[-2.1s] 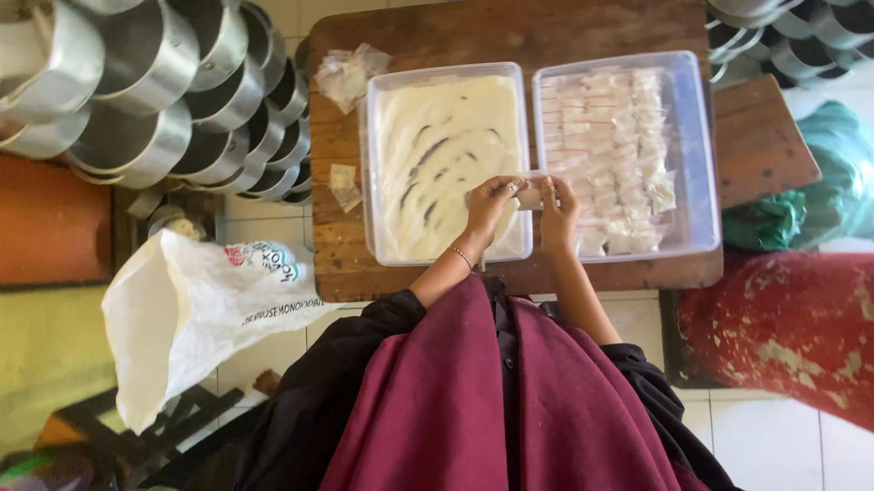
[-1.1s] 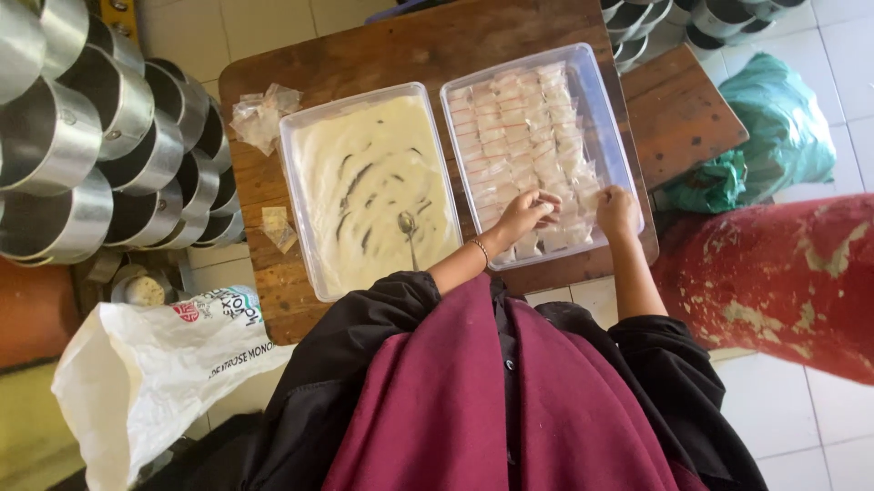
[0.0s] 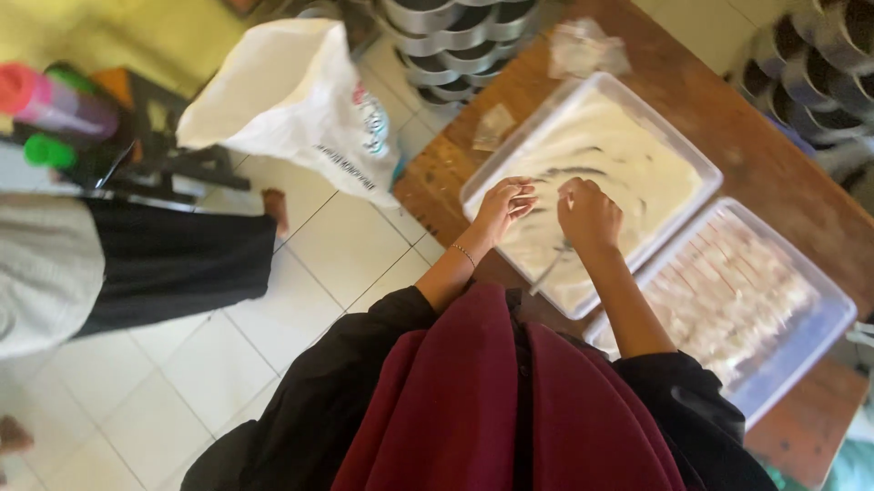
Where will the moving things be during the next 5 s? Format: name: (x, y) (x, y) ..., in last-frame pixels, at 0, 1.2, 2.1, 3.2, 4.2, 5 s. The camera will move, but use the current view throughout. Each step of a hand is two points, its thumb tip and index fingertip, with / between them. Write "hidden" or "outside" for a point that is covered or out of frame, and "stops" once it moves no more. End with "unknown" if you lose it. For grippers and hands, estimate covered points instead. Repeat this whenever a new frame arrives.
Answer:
small clear zip bag: (488, 135) (493, 116) (483, 165) (550, 209) (577, 205) (573, 199)
left hand: (517, 186)/(528, 181) (423, 188)/(435, 182) (471, 176)/(476, 168) (549, 203)/(544, 209) (572, 208)/(572, 206) (565, 203)/(572, 194)
right hand: (565, 196)/(565, 193) (480, 144)/(480, 132) (491, 172)/(503, 160) (540, 215)/(553, 206) (581, 212)/(582, 211) (570, 215)/(570, 219)

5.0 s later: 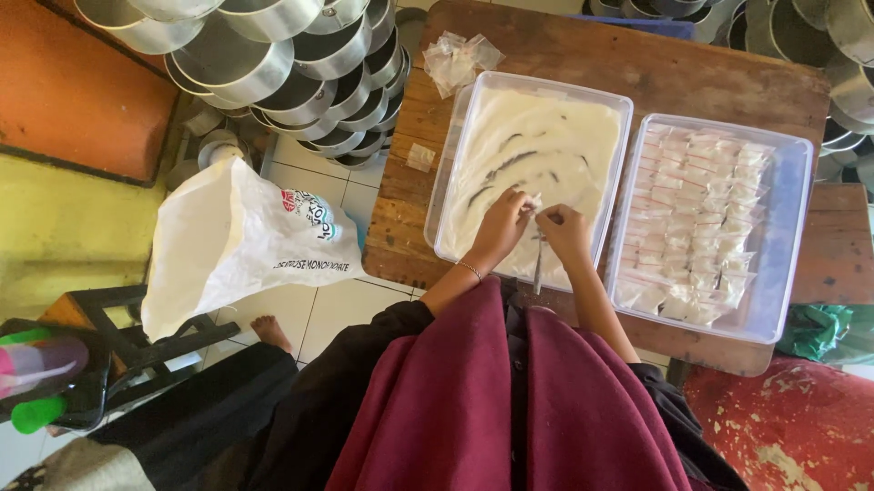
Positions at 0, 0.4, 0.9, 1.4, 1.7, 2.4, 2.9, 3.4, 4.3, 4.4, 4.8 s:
small clear zip bag: (534, 205) (505, 202) (480, 197) (470, 199) (465, 207) (446, 198) (479, 196) (505, 188) (515, 181) (515, 177) (493, 180)
metal spoon: (539, 259) (540, 247) (566, 232) (605, 206) (582, 173) (529, 187) (575, 196) (569, 191) (537, 168) (536, 164) (559, 158)
left hand: (529, 214)/(531, 204) (510, 204)/(508, 201) (480, 196)/(482, 192) (468, 199)/(472, 191) (466, 203)/(468, 198) (452, 192)/(449, 193) (487, 193)/(480, 194) (506, 186)/(503, 187) (520, 180)/(514, 178) (519, 179)/(514, 179) (490, 172)/(487, 172)
right hand: (539, 217)/(540, 220) (556, 256)/(529, 249) (562, 232)/(556, 223) (610, 205)/(600, 203) (594, 170)/(584, 165) (537, 175)/(519, 183) (601, 184)/(578, 193) (606, 172)/(583, 188) (518, 163)/(531, 175) (527, 165)/(533, 172) (595, 129)/(575, 156)

